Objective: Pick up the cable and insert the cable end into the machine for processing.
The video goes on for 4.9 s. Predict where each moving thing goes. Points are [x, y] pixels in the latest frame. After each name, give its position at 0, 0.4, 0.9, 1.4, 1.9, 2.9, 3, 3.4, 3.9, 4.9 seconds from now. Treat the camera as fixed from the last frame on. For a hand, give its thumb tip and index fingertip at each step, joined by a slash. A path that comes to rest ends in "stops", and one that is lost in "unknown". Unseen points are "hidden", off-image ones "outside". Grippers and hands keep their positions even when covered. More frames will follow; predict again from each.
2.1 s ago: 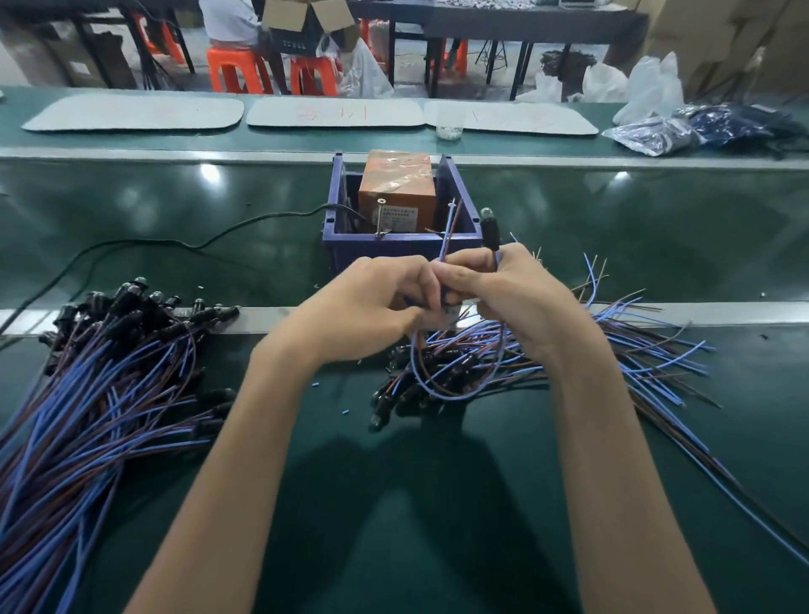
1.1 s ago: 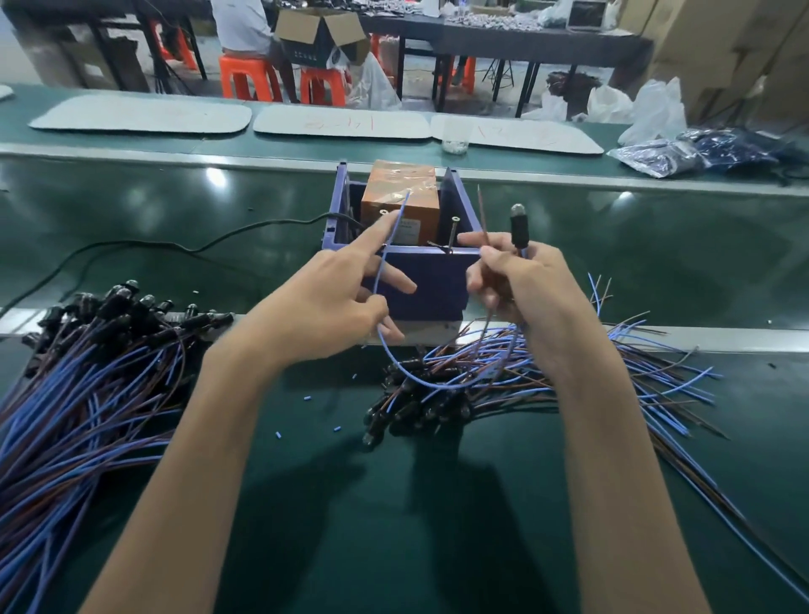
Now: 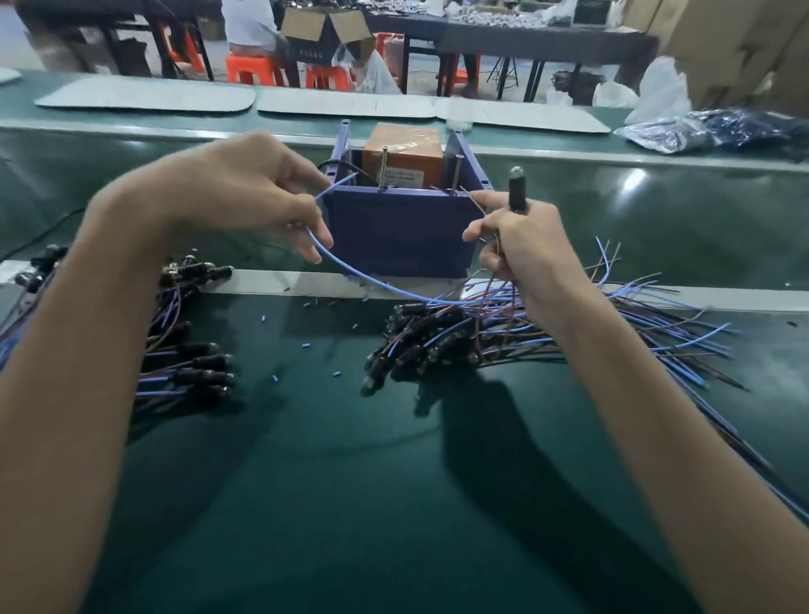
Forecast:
blue and brown cable with black bulb socket: [517, 192] [518, 199] [525, 194] [522, 194] [520, 198] [544, 181] [551, 182] [468, 194] [439, 307] hidden
left hand: [317, 217]/[346, 201] [342, 224]/[370, 209] [347, 226]/[374, 198] [353, 228]/[371, 193] [355, 232]/[372, 196] [299, 337]/[283, 320] [267, 365]/[255, 326] [216, 380]/[222, 341] [214, 380]/[215, 351] [322, 319]/[302, 306]
right hand: [491, 222]/[469, 197] [484, 231]/[461, 203] [487, 217]/[467, 200] [484, 218]/[469, 200] [483, 221]/[468, 206] [499, 173]/[486, 220] [520, 169]/[506, 184] [500, 210]/[496, 147] [438, 300]/[424, 295] [441, 299]/[417, 286]

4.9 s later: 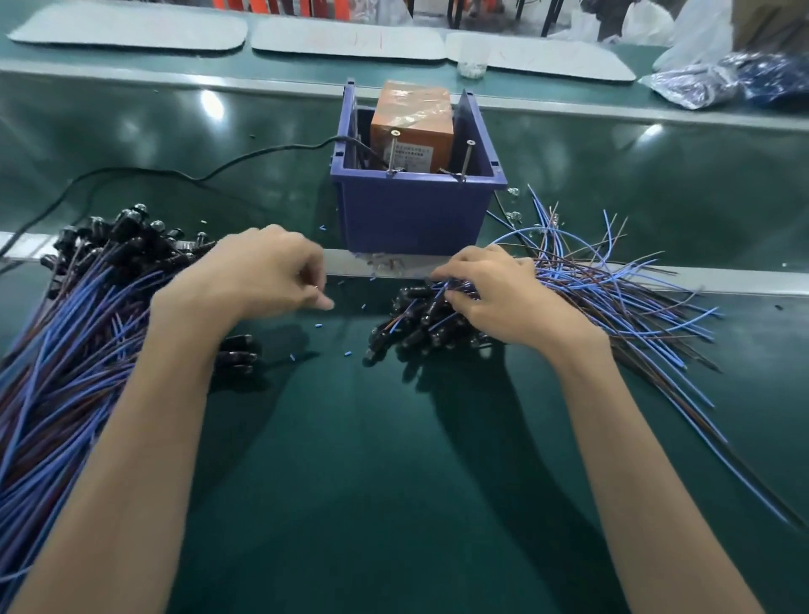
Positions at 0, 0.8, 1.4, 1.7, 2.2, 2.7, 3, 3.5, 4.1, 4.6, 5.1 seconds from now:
blue and brown cable with black bulb socket: hidden [483, 229] [604, 142] [518, 186] [495, 211] [478, 216] [511, 172] [551, 146] [560, 133] [565, 140] [549, 150]
left hand: [334, 303]/[314, 292] [460, 253]/[454, 231] [389, 261]/[371, 269] [428, 316]/[400, 322] [460, 277]/[449, 281] [408, 224]/[415, 237] [381, 205]/[387, 215] [347, 179]/[364, 191] [334, 132]/[357, 137] [337, 129]/[360, 136] [355, 139]/[376, 147]
right hand: [445, 284]/[423, 269] [452, 240]/[438, 253] [554, 149]/[525, 190] [468, 210]/[457, 234] [439, 248]/[446, 259] [425, 248]/[429, 264] [475, 217]/[467, 177] [506, 139]/[497, 172] [516, 140]/[500, 145] [511, 147]/[496, 149] [505, 153]/[490, 156]

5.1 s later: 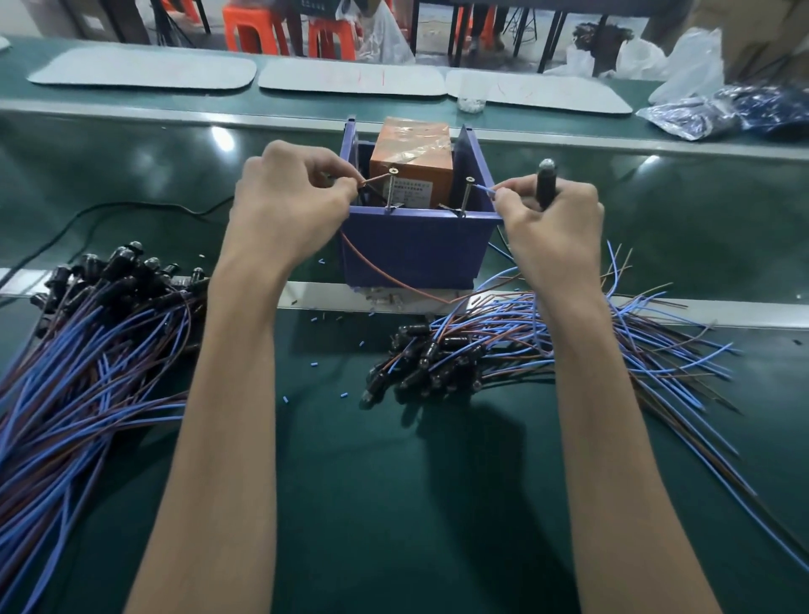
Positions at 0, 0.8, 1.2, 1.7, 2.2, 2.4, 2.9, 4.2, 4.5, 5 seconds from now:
blue and brown cable with black bulb socket: [546, 186] [542, 193] [542, 192] [579, 179] [439, 268] [415, 299] hidden hidden hidden hidden
blue and brown cable with black bulb socket: hidden hidden hidden hidden hidden hidden hidden [240, 288] [420, 248] [608, 151]
left hand: [350, 176]/[371, 184] [349, 179]/[371, 185] [347, 188]/[366, 196] [368, 291]/[364, 304] [340, 295]/[332, 304] [303, 296]/[287, 299] [267, 300]/[246, 284] [341, 250]/[336, 250] [484, 217]/[485, 208] [379, 293]/[352, 303]
right hand: [502, 188]/[487, 191] [499, 189]/[488, 191] [510, 176]/[493, 206] [532, 144]/[535, 167] [457, 266]/[464, 249] [482, 260]/[458, 264] [439, 303]/[429, 300] [426, 319]/[416, 276] [368, 267]/[363, 272] [542, 101]/[438, 189]

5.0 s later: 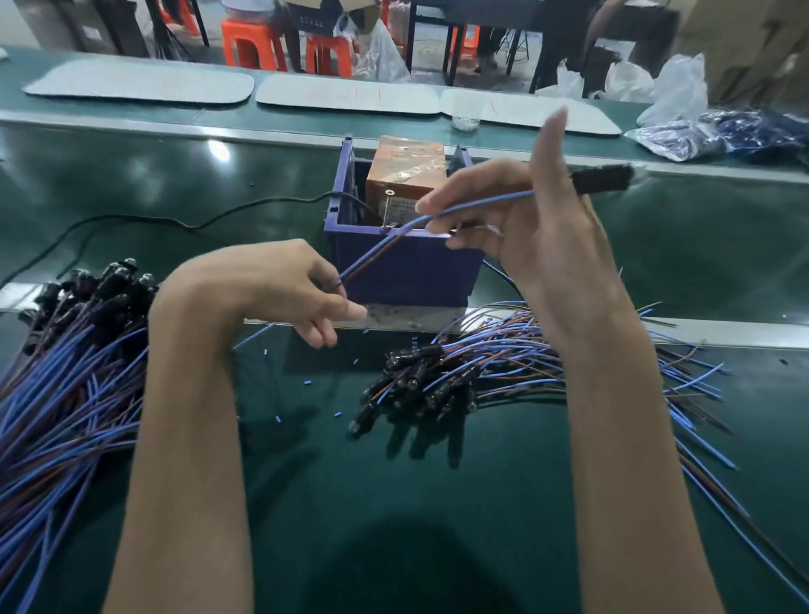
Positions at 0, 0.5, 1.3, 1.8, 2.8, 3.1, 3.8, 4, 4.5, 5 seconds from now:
blue and brown cable with black bulb socket: [602, 180] [616, 153] [525, 195] [553, 191] [555, 207] [539, 216] stops
left hand: [374, 313]/[347, 322] [362, 294]/[330, 305] [432, 289]/[463, 300] [386, 226]/[416, 228] [338, 218]/[347, 230] [350, 231]/[361, 242] [356, 241]/[366, 250] [356, 242]/[364, 249] [356, 241]/[363, 250] [363, 241]/[364, 249]
right hand: [538, 131]/[435, 215] [531, 135]/[509, 214] [459, 225]/[454, 240] [485, 214]/[470, 231] [504, 234]/[481, 230] [495, 241]/[470, 243] [489, 243]/[464, 246] [490, 243]/[466, 245] [485, 242]/[462, 245] [480, 236]/[464, 242]

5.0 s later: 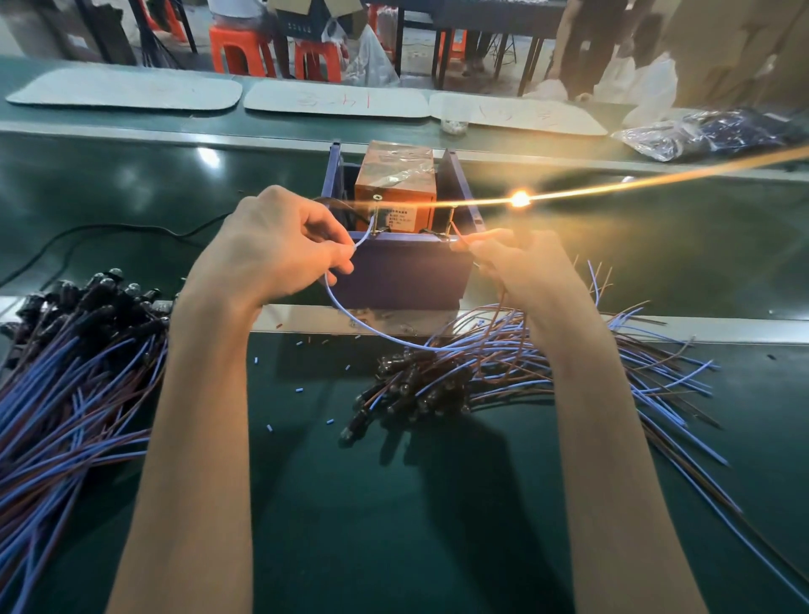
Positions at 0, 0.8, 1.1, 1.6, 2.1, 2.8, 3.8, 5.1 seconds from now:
blue and brown cable with black bulb socket: [521, 220] [596, 191] [590, 200] [463, 298] hidden hidden hidden hidden
blue and brown cable with black bulb socket: hidden hidden hidden hidden hidden hidden [461, 212] [510, 212]
left hand: [351, 247]/[353, 255] [355, 307]/[331, 333] [353, 304]/[332, 336] [337, 304]/[320, 333] [280, 315]/[249, 300] [210, 332]/[226, 307] [459, 230]/[454, 186] [438, 319]/[421, 334]
right hand: [469, 240]/[453, 245] [552, 173]/[511, 238] [561, 172]/[553, 180] [472, 291]/[465, 285] [442, 327]/[436, 301] [434, 327]/[436, 297] [416, 249]/[398, 262] [430, 228]/[418, 258]

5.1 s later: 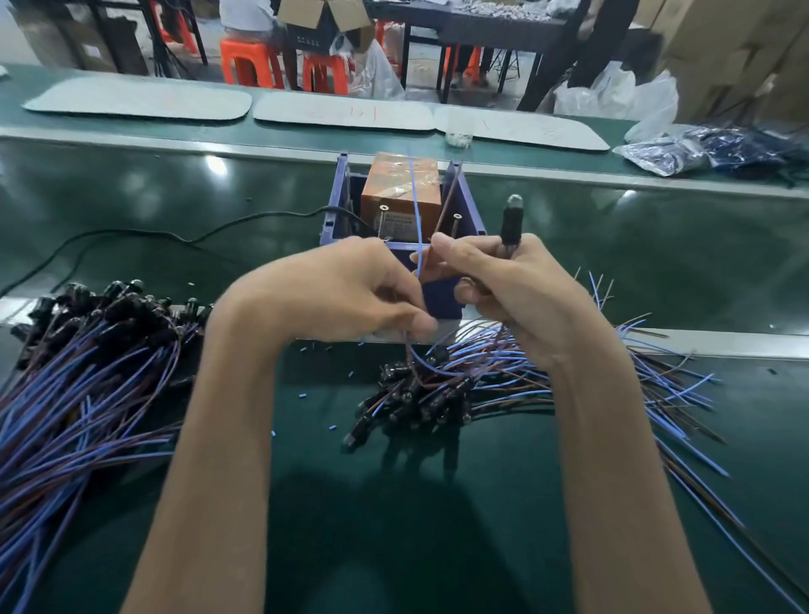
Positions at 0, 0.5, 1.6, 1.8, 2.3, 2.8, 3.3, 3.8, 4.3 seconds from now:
blue and brown cable with black bulb socket: [512, 223] [507, 228] [563, 210] [580, 213] [590, 234] [552, 235] [556, 235] stops
left hand: [440, 326]/[424, 341] [448, 362]/[455, 357] [357, 187]/[348, 177] [333, 202]/[343, 201] [334, 237]/[348, 244] [349, 241]/[360, 251] stops
right hand: [434, 238]/[422, 267] [432, 252]/[429, 270] [500, 209]/[479, 192] [517, 216]/[504, 187] [524, 244]/[504, 237] [495, 241]/[475, 241] stops

